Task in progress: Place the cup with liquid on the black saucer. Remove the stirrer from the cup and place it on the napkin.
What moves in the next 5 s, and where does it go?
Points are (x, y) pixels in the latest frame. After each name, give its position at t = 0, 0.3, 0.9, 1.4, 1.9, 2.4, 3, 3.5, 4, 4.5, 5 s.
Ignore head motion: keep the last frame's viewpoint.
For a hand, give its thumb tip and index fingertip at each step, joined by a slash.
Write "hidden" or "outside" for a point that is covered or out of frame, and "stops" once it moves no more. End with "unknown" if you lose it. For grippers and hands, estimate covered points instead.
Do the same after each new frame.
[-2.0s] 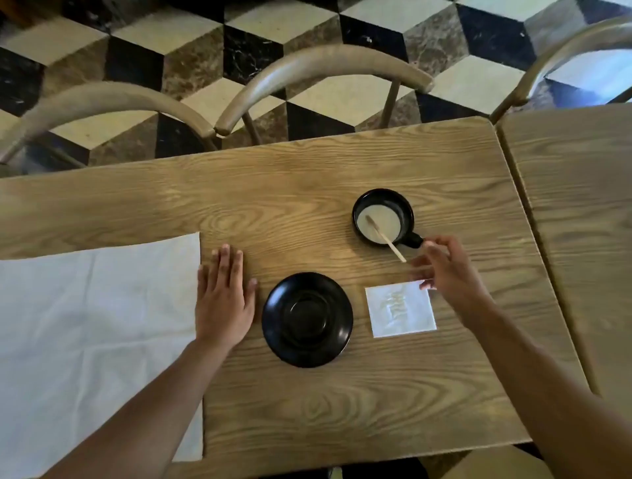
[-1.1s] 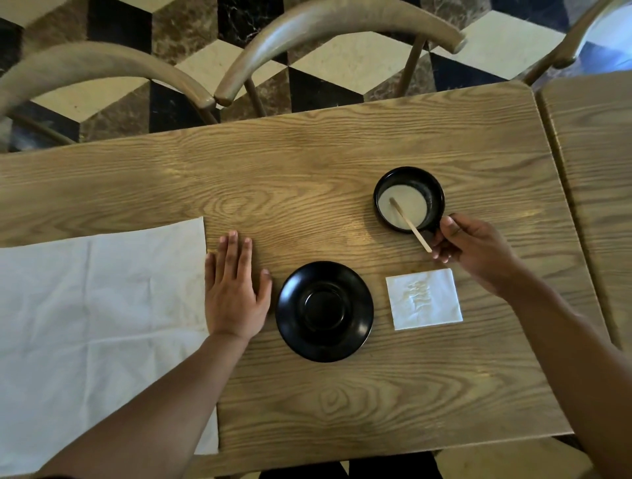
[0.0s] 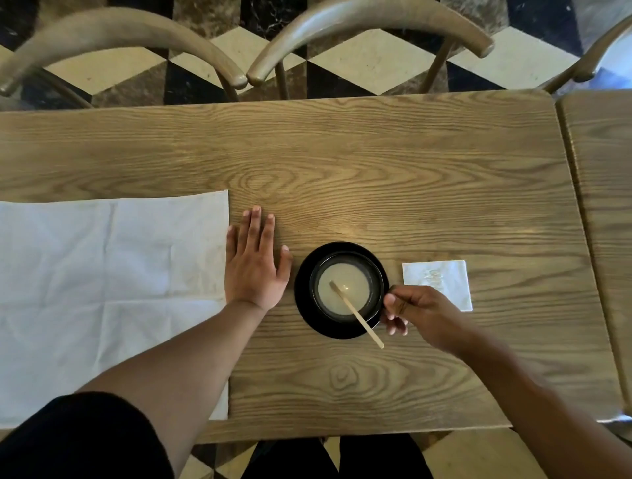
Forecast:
wooden stirrer: (357, 315) (354, 315) (358, 313) (362, 312) (362, 312) (360, 310) (355, 303) (378, 310) (418, 315) (442, 316) (440, 315)
right hand: (383, 296)/(389, 319) (380, 296)/(387, 316) (382, 292)/(384, 310) (383, 285)/(388, 301) (408, 277)/(406, 289) (373, 318)/(385, 336) (380, 311)/(378, 320) (402, 332)/(400, 329) (432, 352)/(431, 351) (454, 342)/(449, 353) (448, 337)/(448, 353)

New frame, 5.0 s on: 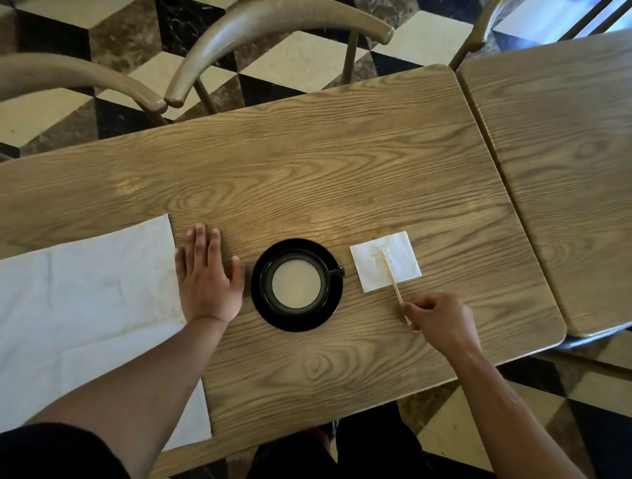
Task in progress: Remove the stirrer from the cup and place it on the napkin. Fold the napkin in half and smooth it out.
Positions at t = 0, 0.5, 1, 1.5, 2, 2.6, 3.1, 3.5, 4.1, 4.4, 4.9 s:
left hand: (232, 257)/(208, 231) (231, 258)/(208, 233) (234, 258)/(210, 234) (260, 455)/(249, 411) outside outside outside outside/(70, 473) outside outside outside
right hand: (405, 304)/(406, 318) (407, 304)/(407, 312) (376, 344)/(375, 322) (342, 433)/(348, 422) outside/(331, 461) (295, 474)/(299, 451) (210, 469)/(222, 464) (105, 471)/(127, 464) outside outside outside/(7, 269)

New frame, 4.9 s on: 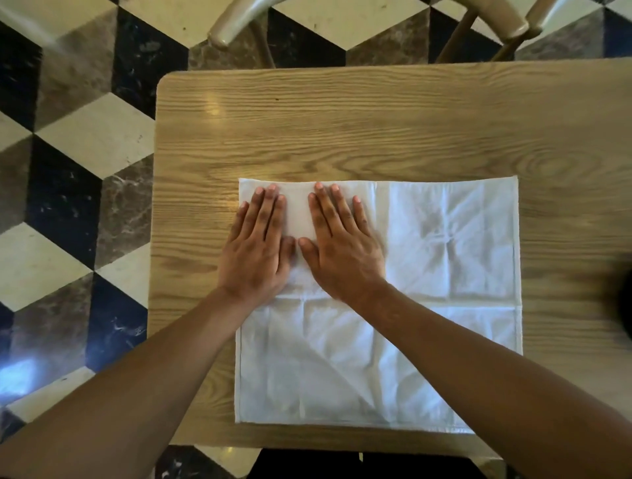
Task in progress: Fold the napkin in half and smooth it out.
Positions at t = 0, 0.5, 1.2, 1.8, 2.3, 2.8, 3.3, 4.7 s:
left hand: (285, 236)/(273, 196) (286, 237)/(274, 194) (288, 237)/(275, 195) (286, 239)/(275, 195) (353, 242)/(341, 197) (348, 234)/(334, 189) (301, 231)/(275, 189) (272, 293)/(256, 251)
right hand: (311, 235)/(325, 193) (448, 222)/(477, 179) (308, 232)/(322, 194) (452, 225)/(483, 184) (452, 225)/(484, 183) (453, 226)/(484, 183) (453, 223)/(480, 183) (451, 287)/(478, 250)

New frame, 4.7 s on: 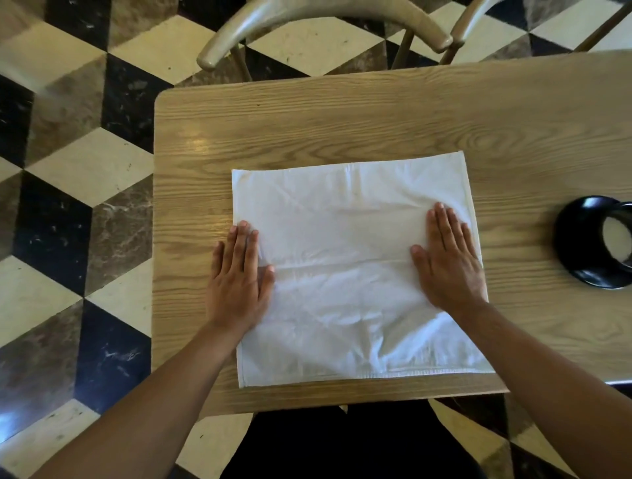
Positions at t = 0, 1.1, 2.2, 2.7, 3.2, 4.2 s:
left hand: (265, 267)/(248, 232) (264, 266)/(250, 232) (392, 271)/(387, 235) (291, 282)/(263, 245) (274, 321)/(257, 284) (278, 330)/(259, 288)
right hand: (419, 246)/(438, 214) (400, 253)/(412, 219) (437, 249)/(445, 216) (438, 249)/(444, 217) (309, 308)/(313, 269) (436, 315)/(456, 273)

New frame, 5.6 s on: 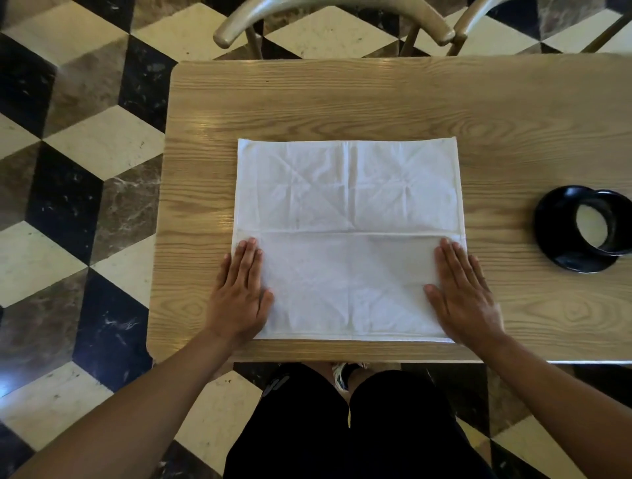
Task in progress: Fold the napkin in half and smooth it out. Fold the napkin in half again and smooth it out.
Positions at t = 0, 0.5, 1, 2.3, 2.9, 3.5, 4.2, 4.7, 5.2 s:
white cloth napkin: (351, 233) (351, 233) (351, 233) (351, 233) (352, 234) (351, 235) (350, 216) (352, 196) (349, 191)
left hand: (266, 288)/(253, 252) (423, 310)/(412, 269) (362, 307)/(353, 266) (254, 332)/(249, 318) (245, 336)/(255, 319) (239, 293)/(239, 287) (217, 222)/(221, 228) (229, 158)/(232, 166) (236, 139)/(237, 152)
right hand: (431, 284)/(445, 248) (436, 283)/(445, 249) (434, 284)/(445, 248) (454, 326)/(463, 304) (462, 325)/(469, 326) (489, 316)/(470, 291) (497, 225)/(493, 232) (480, 163)/(473, 169) (466, 142)/(462, 151)

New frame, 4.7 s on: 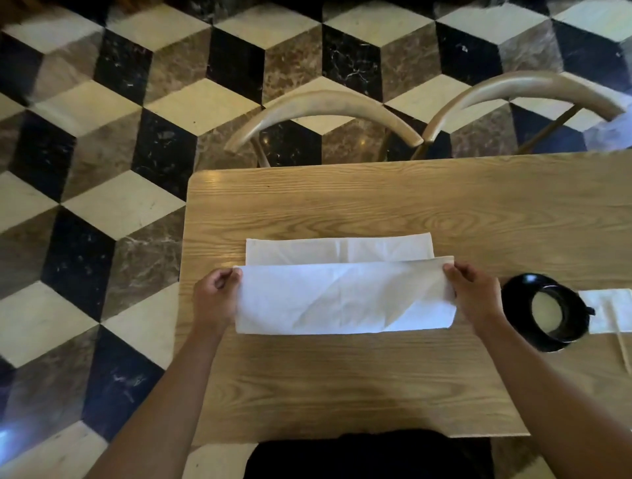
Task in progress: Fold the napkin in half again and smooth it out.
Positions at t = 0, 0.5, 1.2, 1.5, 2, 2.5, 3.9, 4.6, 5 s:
left hand: (239, 268)/(241, 273) (244, 243)/(244, 252) (245, 240)/(243, 250) (243, 241)/(239, 250) (258, 276)/(253, 252) (263, 272)/(255, 248) (265, 274)/(254, 246) (265, 275)/(255, 245) (262, 289)/(256, 259)
right hand: (447, 264)/(442, 268) (436, 240)/(434, 245) (428, 235)/(429, 242) (428, 236)/(430, 242) (346, 261)/(347, 247) (270, 268)/(275, 246) (276, 259)/(289, 234) (388, 254)/(411, 230) (309, 271)/(326, 246)

